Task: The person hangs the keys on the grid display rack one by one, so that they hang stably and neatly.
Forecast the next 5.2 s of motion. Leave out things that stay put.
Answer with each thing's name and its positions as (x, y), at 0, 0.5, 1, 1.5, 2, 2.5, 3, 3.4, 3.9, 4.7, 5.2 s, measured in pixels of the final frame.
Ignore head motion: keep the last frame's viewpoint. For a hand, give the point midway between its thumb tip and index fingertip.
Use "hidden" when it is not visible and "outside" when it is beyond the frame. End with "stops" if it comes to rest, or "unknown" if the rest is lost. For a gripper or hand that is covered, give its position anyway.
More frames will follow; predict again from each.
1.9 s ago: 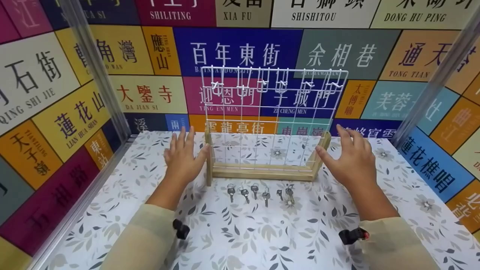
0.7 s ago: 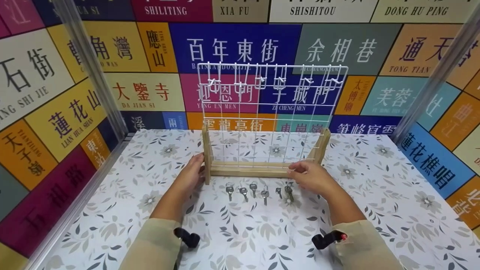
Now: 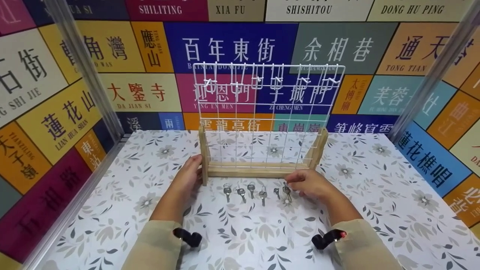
brass key with ring: (287, 193) (286, 193) (281, 180) (252, 163) (223, 129) (208, 104) (208, 97) (211, 93) stops
right hand: (292, 180) (293, 182) (286, 171) (258, 152) (228, 116) (213, 90) (213, 86) (226, 99) (258, 139) (280, 170) (282, 184)

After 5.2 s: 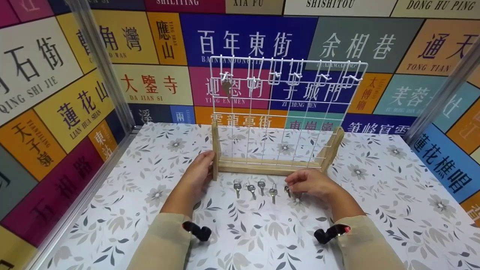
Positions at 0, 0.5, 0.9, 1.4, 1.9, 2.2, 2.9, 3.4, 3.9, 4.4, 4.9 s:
small silver key with ring: (287, 191) (287, 191) (287, 190) (287, 186) (275, 168) (269, 152) (257, 96) (255, 91) (252, 86) stops
right hand: (293, 182) (292, 183) (290, 182) (290, 178) (280, 160) (275, 142) (263, 86) (261, 82) (276, 105) (283, 138) (277, 164)

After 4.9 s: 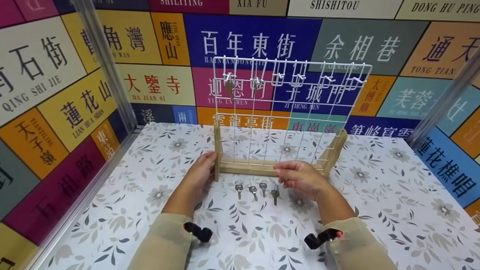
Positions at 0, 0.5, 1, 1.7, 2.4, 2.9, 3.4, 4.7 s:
silver key with ring: (275, 196) (275, 196) (275, 197) (275, 187) (275, 156) (279, 108) (281, 91) (276, 90)
right hand: (279, 166) (281, 180) (280, 185) (280, 175) (282, 145) (286, 94) (288, 78) (279, 127)

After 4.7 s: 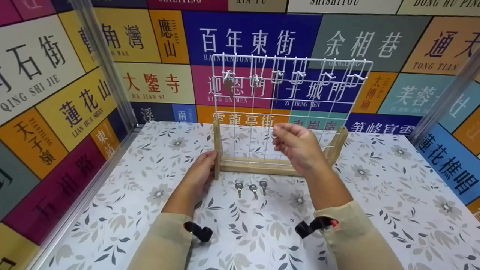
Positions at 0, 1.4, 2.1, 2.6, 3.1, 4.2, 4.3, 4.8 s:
silver key with ring: (263, 186) (263, 186) (263, 186) (263, 191) (264, 193) (263, 187) (266, 181) (279, 155)
right hand: (279, 125) (270, 168) (270, 177) (267, 183) (267, 184) (270, 175) (271, 170) (285, 142)

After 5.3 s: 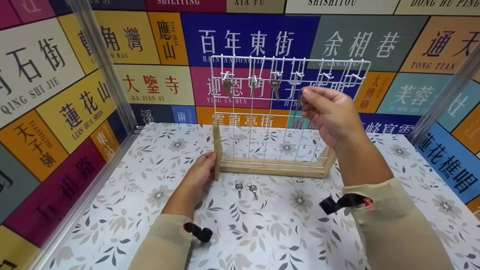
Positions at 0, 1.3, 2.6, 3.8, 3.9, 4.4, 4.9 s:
silver key with ring: (301, 102) (294, 86) stops
silver key with ring: (253, 191) (253, 191) (253, 191) (255, 190) (255, 188) (277, 155) (318, 111)
right hand: (306, 89) (294, 103) (255, 172) (257, 178) (258, 175) (283, 145) (322, 98)

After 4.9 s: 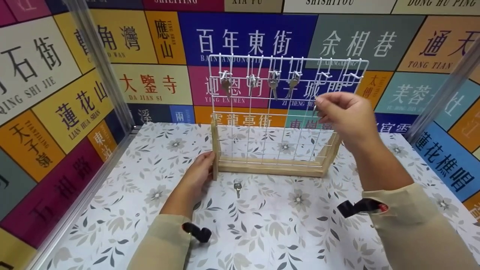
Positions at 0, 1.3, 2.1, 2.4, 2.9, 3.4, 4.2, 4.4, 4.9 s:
silver key with ring: (317, 110) (321, 88) stops
silver key with ring: (238, 188) (238, 188) (238, 188) (238, 188) (238, 188) (237, 188) (239, 186) (242, 180) (263, 162)
right hand: (320, 97) (334, 82) (269, 138) (252, 158) (245, 172) (244, 177) (245, 176) (248, 170) (271, 152)

